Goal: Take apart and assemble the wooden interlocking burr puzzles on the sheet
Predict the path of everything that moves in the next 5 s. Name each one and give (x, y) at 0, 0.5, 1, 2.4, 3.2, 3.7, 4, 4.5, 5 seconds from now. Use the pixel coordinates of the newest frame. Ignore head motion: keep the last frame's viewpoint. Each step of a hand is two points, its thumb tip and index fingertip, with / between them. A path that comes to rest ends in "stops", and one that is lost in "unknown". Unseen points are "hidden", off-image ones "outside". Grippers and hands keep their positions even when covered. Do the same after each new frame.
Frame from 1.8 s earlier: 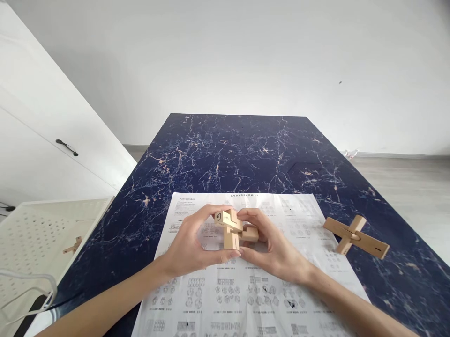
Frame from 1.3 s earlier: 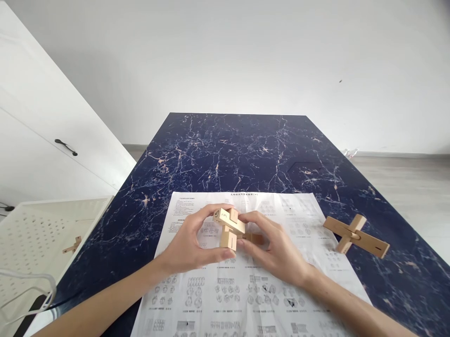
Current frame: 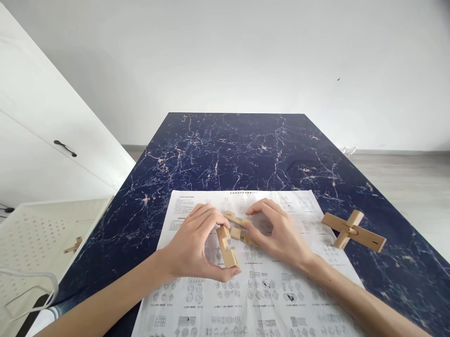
light notched wooden bar marked 1: (226, 247) (230, 253) hidden (202, 204) (188, 195) (187, 194) (188, 197) (182, 200) (182, 200)
light notched wooden bar marked 3: (236, 220) (237, 221) (243, 223) hidden hidden hidden hidden (180, 188) (180, 188)
light notched wooden bar with narrow neck: (242, 236) (242, 236) (249, 239) hidden hidden (187, 186) (189, 189) (171, 194) (171, 194)
flat wooden slat with closed slot, marked 1: (354, 232) (354, 232) (354, 232) (354, 232) (354, 232) (354, 232) (354, 232) (344, 221) (293, 223)
flat C-notched wooden slat marked 3: (348, 230) (348, 230) (348, 230) (348, 230) (348, 230) (348, 230) (348, 230) (341, 222) (291, 225)
left hand: (238, 272)/(227, 235) (244, 275)/(229, 246) (243, 267)/(264, 249) (204, 207)/(204, 209) (197, 192)/(194, 184) (204, 196)/(195, 183) (205, 201)/(198, 185) (230, 253)/(235, 214) (226, 258)/(233, 215)
right hand: (246, 220)/(249, 219) (248, 216)/(248, 222) (255, 208)/(252, 208) (251, 213)/(249, 216) (248, 205)/(247, 207) (248, 203)/(246, 206) (254, 208)/(250, 207) (347, 213)/(348, 202) unknown

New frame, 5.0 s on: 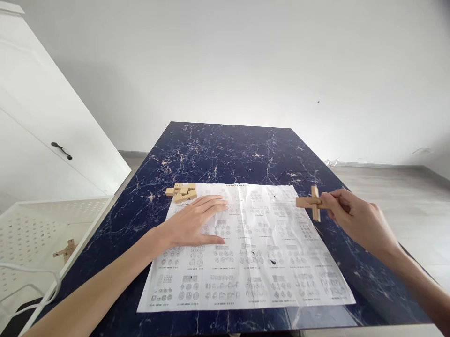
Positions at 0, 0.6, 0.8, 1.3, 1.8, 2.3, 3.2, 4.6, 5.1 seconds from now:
flat wooden slat with closed slot, marked 1: (283, 210) (226, 210) (228, 211) (229, 209) (228, 213) (229, 212) (234, 204) (234, 208) (235, 204)
flat C-notched wooden slat marked 3: (281, 212) (225, 213) (225, 214) (227, 211) (226, 215) (226, 215) (229, 211) stops
flat C-notched wooden slat marked 2: hidden (215, 211) (215, 212) (216, 212) (216, 215) (216, 215) (221, 205) (216, 203) (215, 200)
left hand: (227, 244)/(232, 209) (234, 243)/(229, 193) (233, 245)/(231, 197) (235, 243)/(232, 198) (233, 247)/(232, 200) (232, 249)/(233, 198) (233, 247)/(230, 192) (224, 207)/(225, 188) (219, 199)/(219, 185)

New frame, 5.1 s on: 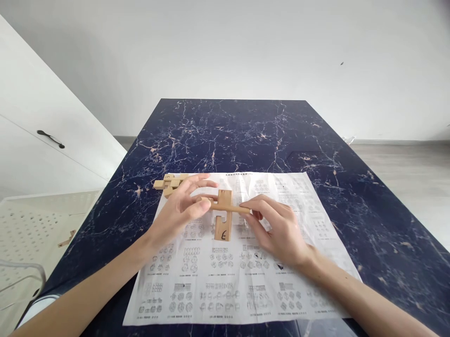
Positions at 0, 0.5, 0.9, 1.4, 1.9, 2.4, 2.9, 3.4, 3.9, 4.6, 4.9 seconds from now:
flat wooden slat with closed slot, marked 1: (231, 208) (244, 184) (242, 187) (227, 206) (233, 200) (234, 195) (246, 180) (246, 185) (249, 203) (227, 237) (225, 237)
flat C-notched wooden slat marked 3: (224, 216) (241, 194) (239, 196) (224, 217) (226, 218) (227, 217) (230, 224) (220, 229) (207, 218) (206, 214) (206, 209)
flat C-notched wooden slat marked 2: (207, 198) (204, 214) (197, 221) (200, 204) (200, 204) (200, 204) (200, 204) (193, 199) (189, 197) (181, 193) (178, 191)
left hand: (211, 200)/(212, 178) (211, 219)/(221, 188) (210, 223)/(218, 212) (226, 226)/(212, 244) (230, 227)/(212, 251) (233, 222)/(217, 247) (236, 234)/(218, 256) (215, 242)/(193, 252) (203, 220)/(188, 227) (217, 217)/(215, 212) (227, 253)/(240, 247)
right hand: (246, 212)/(239, 213) (258, 194)/(255, 198) (256, 197)/(254, 201) (246, 214)/(242, 216) (251, 208)/(247, 209) (252, 202)/(250, 205) (262, 192)/(262, 196) (260, 186)/(259, 193) (259, 187)/(261, 200) (242, 207)/(239, 215) (244, 205)/(244, 215)

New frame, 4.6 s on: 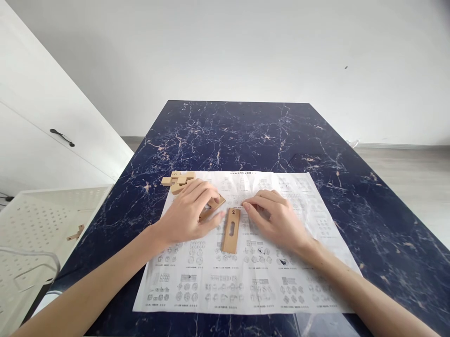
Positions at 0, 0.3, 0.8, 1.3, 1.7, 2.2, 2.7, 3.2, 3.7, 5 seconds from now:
flat wooden slat with closed slot, marked 1: (232, 230) (230, 231) (213, 211) (206, 198) (201, 199) stops
flat C-notched wooden slat marked 3: (213, 206) (213, 202) (207, 198) (200, 194) (195, 191) stops
left hand: (222, 212)/(220, 207) (232, 246)/(244, 240) (222, 213)/(227, 203) (207, 204)/(219, 190) (224, 232)/(218, 239) (225, 231)/(217, 238) (225, 231)/(217, 238) (225, 231)/(218, 238) (202, 182)/(196, 182) (194, 174)/(181, 170)

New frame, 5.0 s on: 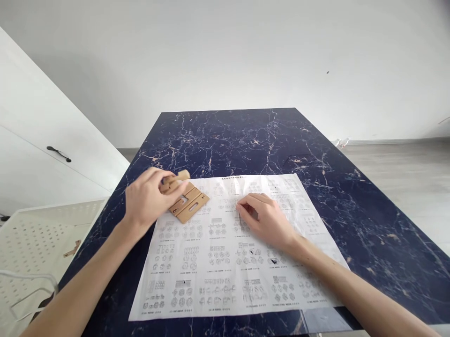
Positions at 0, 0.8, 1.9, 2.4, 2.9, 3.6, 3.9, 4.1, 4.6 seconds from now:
light notched wooden bar marked 1: hidden (208, 220) (227, 229) (227, 229) (227, 229) (227, 229) (227, 229) (227, 229) (226, 225)
light notched wooden bar marked 3: (177, 178) (215, 208) (239, 194) (235, 203) (239, 200) (238, 190) stops
light notched wooden bar with narrow neck: (165, 187) (202, 214) (213, 218) (212, 216) (213, 210) (213, 191) (215, 193) (222, 205) (224, 210)
flat wooden slat with closed slot, marked 1: (193, 208) (183, 197) stops
flat C-notched wooden slat marked 3: (186, 200) (178, 192) stops
flat C-notched wooden slat marked 2: (179, 193) (172, 187) stops
left hand: (186, 183)/(175, 180) (226, 221)/(214, 207) (223, 241)/(215, 210) (213, 226)/(217, 203) (213, 216)/(204, 213) (206, 191)/(216, 195) (210, 196)/(215, 193) (217, 208)/(219, 197) (221, 227)/(224, 224)
right hand: (240, 206)/(238, 215) (241, 203)/(239, 211) (243, 200)/(239, 195) (231, 222)/(235, 210) (242, 204)/(242, 201) (251, 190)/(239, 191) (253, 188)/(243, 190) stops

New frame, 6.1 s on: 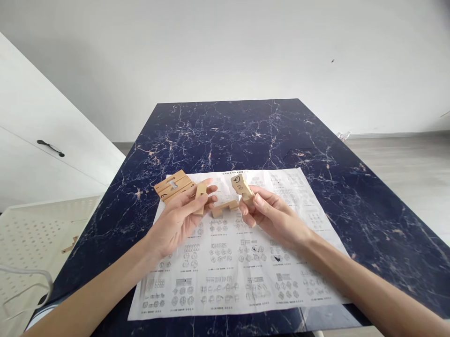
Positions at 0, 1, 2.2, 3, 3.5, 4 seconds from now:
light notched wooden bar marked 1: (200, 199) (222, 217) (227, 213) (214, 199) (208, 200) (216, 201)
light notched wooden bar marked 3: (243, 190) (229, 207) (228, 207) (215, 195) (211, 194) (217, 195)
light notched wooden bar with narrow neck: (225, 208) (225, 208) (225, 208) (225, 208) (234, 200) (238, 216)
left hand: (207, 193)/(216, 185) (231, 225)/(235, 240) (235, 228)/(239, 245) (218, 210)/(232, 205) (208, 192)/(216, 217) (218, 198)/(224, 212)
right hand: (253, 196)/(237, 200) (234, 216)/(235, 206) (234, 213)/(238, 213) (238, 207)/(233, 194) (239, 201)/(236, 196) (243, 216)/(223, 202)

